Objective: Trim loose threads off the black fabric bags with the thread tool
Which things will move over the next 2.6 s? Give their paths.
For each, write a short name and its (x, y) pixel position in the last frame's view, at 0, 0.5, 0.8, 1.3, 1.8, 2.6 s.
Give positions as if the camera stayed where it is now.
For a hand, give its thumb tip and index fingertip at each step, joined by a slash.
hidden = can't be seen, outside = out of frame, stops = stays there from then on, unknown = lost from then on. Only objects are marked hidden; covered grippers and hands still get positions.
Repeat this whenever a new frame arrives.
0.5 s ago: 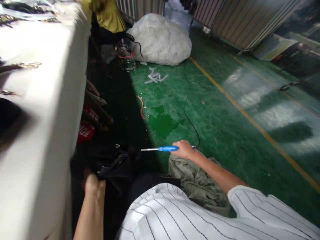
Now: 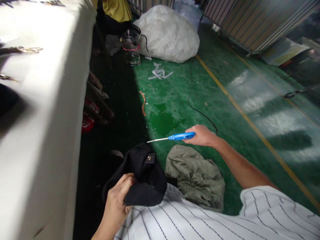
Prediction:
blue thread tool with metal tip: (180, 137) (170, 149) (168, 143) (183, 154) (163, 158) (169, 143)
black fabric bag: (139, 177) (139, 177) (141, 179) (127, 181) (139, 182) (140, 179)
left hand: (134, 206)/(136, 188) (138, 190)/(140, 193) (137, 191)/(144, 197) (122, 212)/(123, 193) (146, 188)/(148, 196) (133, 196)/(145, 194)
right hand: (185, 141)/(189, 142) (176, 146)/(182, 144) (173, 144)/(180, 142) (190, 155)/(197, 151) (169, 157)/(176, 152) (176, 146)/(182, 143)

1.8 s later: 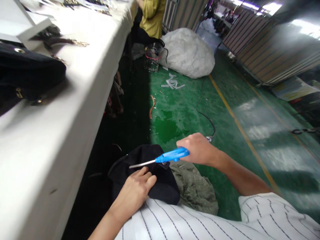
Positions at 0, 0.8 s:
blue thread tool with metal tip: (171, 156) (178, 145)
left hand: (150, 181)/(151, 189) (137, 186)/(148, 186)
right hand: (178, 156)/(184, 154) (185, 148)/(189, 147)

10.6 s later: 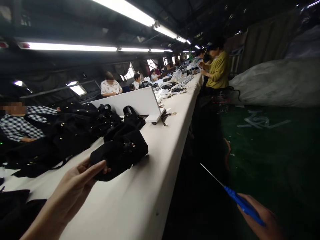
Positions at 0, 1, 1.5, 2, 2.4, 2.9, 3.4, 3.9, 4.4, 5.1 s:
blue thread tool with metal tip: (242, 203) (259, 216) (235, 208) outside outside outside outside outside outside outside
black fabric bag: (121, 153) (120, 185) (153, 184) (182, 183) (202, 182) (195, 185) (196, 188) (197, 184) (201, 184) (205, 196)
right hand: (243, 206)/(237, 196) (259, 221)/(253, 210) (238, 214)/(231, 202) (314, 232)/(309, 225) outside outside outside outside outside outside

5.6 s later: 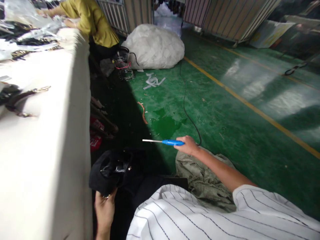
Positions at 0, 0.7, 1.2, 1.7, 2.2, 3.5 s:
blue thread tool with metal tip: (172, 143) (177, 152) (167, 159) (168, 152) (169, 164) (166, 154)
black fabric bag: (113, 172) (146, 178) (146, 178) (154, 177) (153, 179) hidden
left hand: (116, 187)/(109, 183) (140, 192)/(148, 185) (150, 185)/(154, 180) (163, 185)/(165, 181) (157, 184)/(162, 180) unknown
right hand: (175, 147)/(178, 148) (182, 151)/(186, 150) (172, 156)/(178, 153) (174, 147)/(179, 145) (172, 159)/(179, 155) (173, 148)/(176, 147)

